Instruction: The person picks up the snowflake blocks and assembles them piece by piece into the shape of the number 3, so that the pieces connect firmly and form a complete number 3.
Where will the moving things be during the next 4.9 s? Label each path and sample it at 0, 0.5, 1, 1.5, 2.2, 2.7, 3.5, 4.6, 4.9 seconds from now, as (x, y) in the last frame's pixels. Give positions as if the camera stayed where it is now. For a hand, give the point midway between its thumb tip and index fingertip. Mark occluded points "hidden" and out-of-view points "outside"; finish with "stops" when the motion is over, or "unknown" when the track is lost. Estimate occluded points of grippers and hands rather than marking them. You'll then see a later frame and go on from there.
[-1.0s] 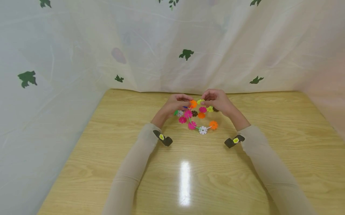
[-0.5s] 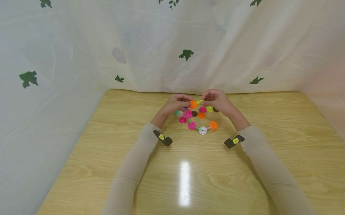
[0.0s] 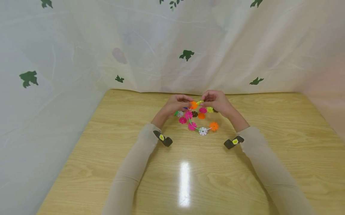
brown snowflake block: (216, 110) (216, 110) (216, 110) (216, 110) (216, 110) (216, 110) (215, 109) (210, 108) (205, 101)
right hand: (201, 103) (201, 102) (201, 103) (201, 103) (200, 102) (202, 101) (217, 108) (210, 107) (206, 100)

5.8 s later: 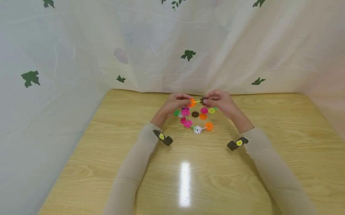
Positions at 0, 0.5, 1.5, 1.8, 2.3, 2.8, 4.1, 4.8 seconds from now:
pink snowflake block: (222, 108) (222, 108) (222, 108) (222, 108) (222, 108) (222, 107) (215, 104) (209, 100)
right hand: (205, 100) (205, 100) (203, 101) (204, 101) (216, 99) (223, 107) (215, 103) (209, 101)

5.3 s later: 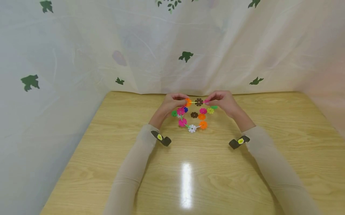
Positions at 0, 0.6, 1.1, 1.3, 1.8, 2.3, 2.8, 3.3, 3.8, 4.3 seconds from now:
multicolored snowflake block chain: (182, 122) (183, 123) (181, 127) (181, 127) (181, 127) (181, 128) (182, 127) (179, 128) stops
brown snowflake block: (199, 102) (198, 101) (195, 104) (194, 104) (195, 104) (194, 104) (194, 103) (193, 104) stops
pink snowflake block: (207, 102) (206, 101) (203, 103) (202, 103) (202, 104) (201, 104) (200, 103) (199, 104) stops
left hand: (188, 101) (192, 100) (197, 104) (197, 105) (198, 104) (197, 105) (197, 103) (196, 104) stops
right hand: (206, 102) (206, 101) (202, 104) (201, 104) (202, 104) (201, 105) (201, 104) (200, 105) (203, 106) (203, 116)

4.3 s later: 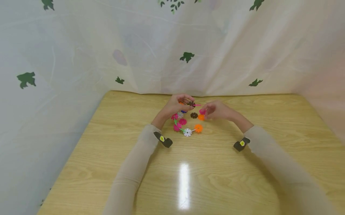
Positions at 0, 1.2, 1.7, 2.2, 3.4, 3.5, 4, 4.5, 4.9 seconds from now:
orange snowflake block: (202, 117) (203, 117) (203, 110) (203, 104) stops
right hand: (203, 116) (203, 118) (203, 108) (203, 103) stops

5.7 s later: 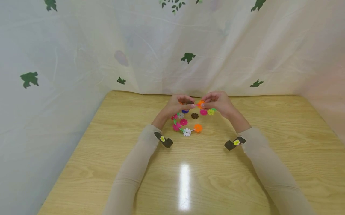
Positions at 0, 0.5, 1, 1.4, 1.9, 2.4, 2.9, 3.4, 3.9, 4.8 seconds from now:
multicolored snowflake block chain: (177, 127) (178, 126) (178, 126) (178, 125) (178, 126) (174, 123) (172, 122) (168, 120) (167, 108) (166, 99)
brown snowflake block: (190, 103) (189, 102) (189, 102) (188, 102) (192, 104) (190, 104) (188, 104) (186, 106) (187, 107) (186, 110)
pink snowflake block: (196, 104) (195, 102) (195, 101) (194, 102) (197, 104) (196, 105) (194, 105) (192, 108) (190, 112) (185, 116)
orange snowflake block: (201, 105) (200, 102) (200, 101) (200, 102) (203, 104) (202, 106) (199, 107) (196, 111) (192, 117) (184, 121)
left hand: (195, 104) (194, 101) (192, 97) (190, 96) (185, 86) (186, 98) (185, 108) stops
right hand: (202, 103) (202, 101) (201, 100) (201, 100) (204, 103) (202, 105) (200, 105) (198, 109) (195, 116) (197, 113)

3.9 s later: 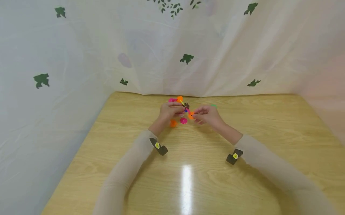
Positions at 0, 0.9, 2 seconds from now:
multicolored snowflake block chain: (167, 107) (167, 99) (168, 98)
orange snowflake block: (191, 115) (184, 120) (183, 121)

